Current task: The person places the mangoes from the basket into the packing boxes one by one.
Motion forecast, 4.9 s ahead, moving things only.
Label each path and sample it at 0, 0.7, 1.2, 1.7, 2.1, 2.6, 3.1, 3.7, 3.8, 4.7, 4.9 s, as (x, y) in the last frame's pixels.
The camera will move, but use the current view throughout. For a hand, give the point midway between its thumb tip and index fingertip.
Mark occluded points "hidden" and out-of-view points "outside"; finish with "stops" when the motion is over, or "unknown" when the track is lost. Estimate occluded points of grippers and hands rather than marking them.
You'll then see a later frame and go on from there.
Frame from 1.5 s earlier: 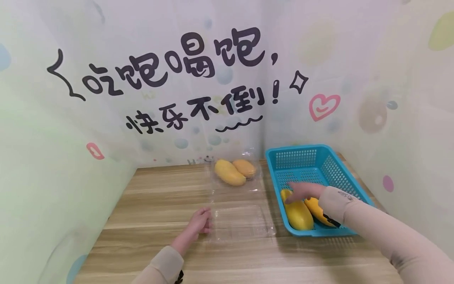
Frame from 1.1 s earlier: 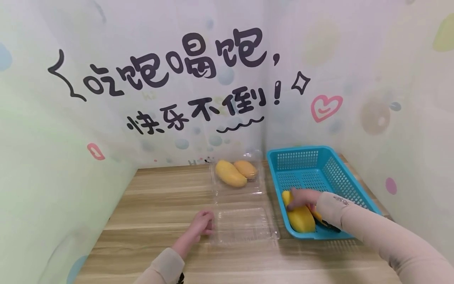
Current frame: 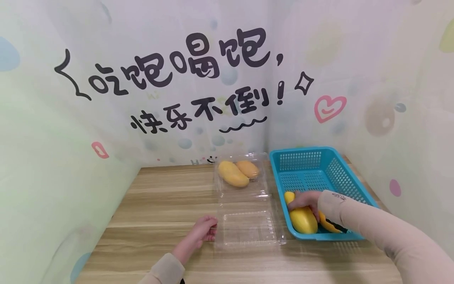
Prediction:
large yellow mango: (302, 216) (301, 207) (294, 193) (266, 192) (240, 204) (235, 220) (238, 227) stops
right hand: (292, 203) (292, 192) (283, 180) (255, 181) (231, 193) (226, 214) (229, 217) stops

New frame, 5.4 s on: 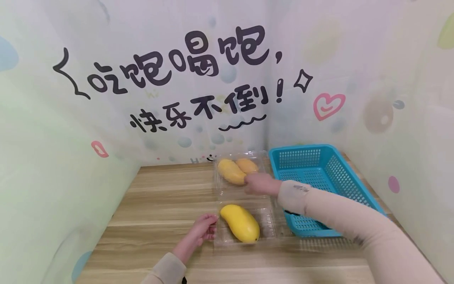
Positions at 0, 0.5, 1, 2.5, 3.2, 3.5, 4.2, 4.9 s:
small orange mango: (326, 211) (326, 211) (327, 212) (319, 194) (276, 166) (260, 177) (249, 202) (258, 213)
right hand: (246, 190) (293, 185) (316, 199) (309, 183) (269, 159) (253, 169) (242, 193) (249, 205)

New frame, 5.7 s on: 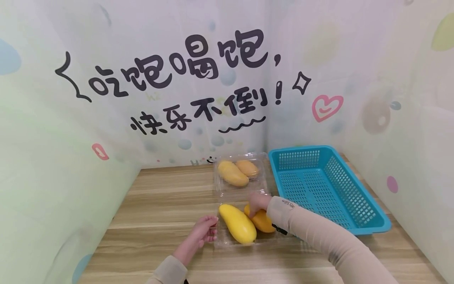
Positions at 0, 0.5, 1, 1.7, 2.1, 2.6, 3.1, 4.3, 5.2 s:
clear plastic clamshell box: (248, 222) (248, 222) (247, 222) (247, 222) (242, 220) (237, 219) (233, 216) stops
left hand: (218, 220) (218, 220) (217, 220) (216, 220) (212, 220) (207, 220) (204, 219) (202, 227) (205, 237)
right hand: (250, 210) (241, 182) (254, 144) (260, 148) (258, 148) (257, 159) (258, 196) (263, 212) (261, 220)

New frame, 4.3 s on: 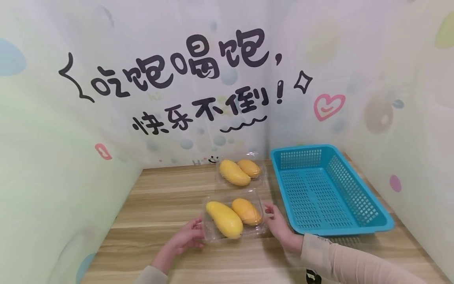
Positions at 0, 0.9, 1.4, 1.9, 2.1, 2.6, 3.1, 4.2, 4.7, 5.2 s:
clear plastic clamshell box: (235, 215) (234, 215) (235, 215) (236, 215) (236, 215) (236, 215) (239, 211) (246, 202) stops
left hand: (203, 226) (207, 236) (208, 236) (207, 234) (205, 230) (210, 226) (223, 217) (234, 203) (206, 168) unknown
right hand: (265, 211) (263, 220) (263, 222) (265, 222) (266, 221) (272, 192) (292, 157) (299, 152) (302, 150) unknown

